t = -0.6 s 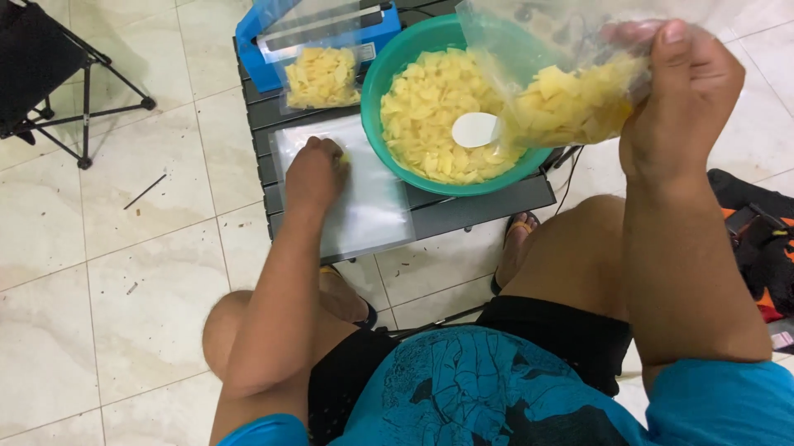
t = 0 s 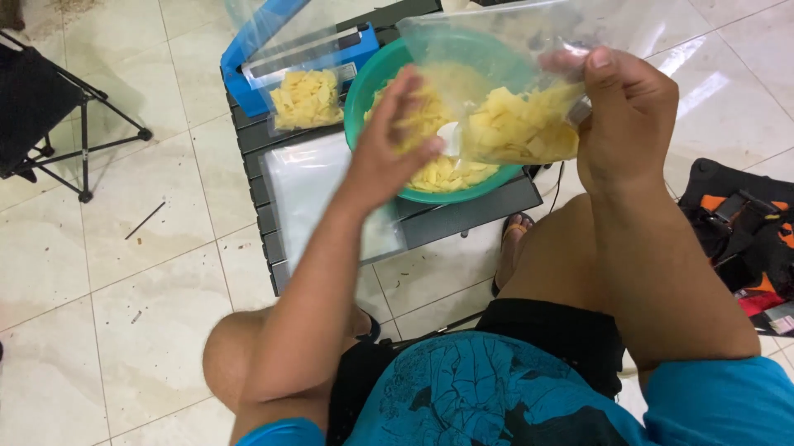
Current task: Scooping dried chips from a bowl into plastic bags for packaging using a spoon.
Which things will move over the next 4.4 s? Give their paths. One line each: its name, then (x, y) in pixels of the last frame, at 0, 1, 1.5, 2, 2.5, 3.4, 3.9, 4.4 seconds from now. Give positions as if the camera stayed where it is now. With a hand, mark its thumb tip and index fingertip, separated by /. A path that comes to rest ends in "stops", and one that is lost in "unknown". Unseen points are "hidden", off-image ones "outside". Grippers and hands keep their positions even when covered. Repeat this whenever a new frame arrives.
large clear plastic bag of chips: (515, 102) (570, 91) (574, 99) (559, 87) (542, 78) (532, 75) (533, 73) (536, 69)
left hand: (443, 137)/(409, 64) (510, 45)/(505, 25) (489, 67)/(518, 46) (479, 76)/(493, 61) (470, 78)/(486, 67) (461, 76)/(491, 59) (462, 77)/(499, 59) (467, 72)/(499, 57)
right hand: (595, 51)/(561, 58) (553, 130)/(570, 93) (554, 127)/(570, 99) (537, 106)/(548, 87) (519, 90)/(530, 69) (510, 88)/(526, 68) (515, 86)/(532, 68) (525, 77)/(541, 53)

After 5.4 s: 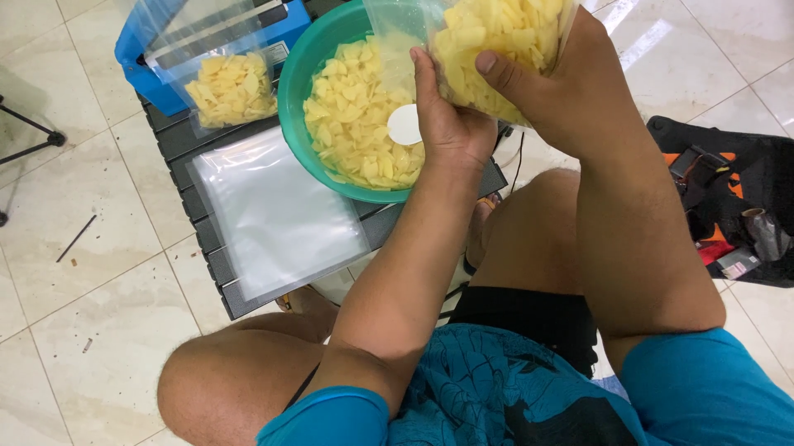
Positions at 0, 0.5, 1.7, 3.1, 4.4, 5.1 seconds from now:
large clear plastic bag of chips: (490, 45) (489, 44) (464, 39) (425, 39) (386, 68) (14, 155)
left hand: (413, 49)/(453, 26) (413, 48)/(453, 27) (392, 55)/(435, 31) (356, 62)/(400, 39) outside outside
right hand: (474, 58)/(490, 23) (476, 55)/(506, 7) (453, 60)/(478, 23) (395, 82)/(433, 46) (378, 175)/(353, 160) (221, 6)/outside

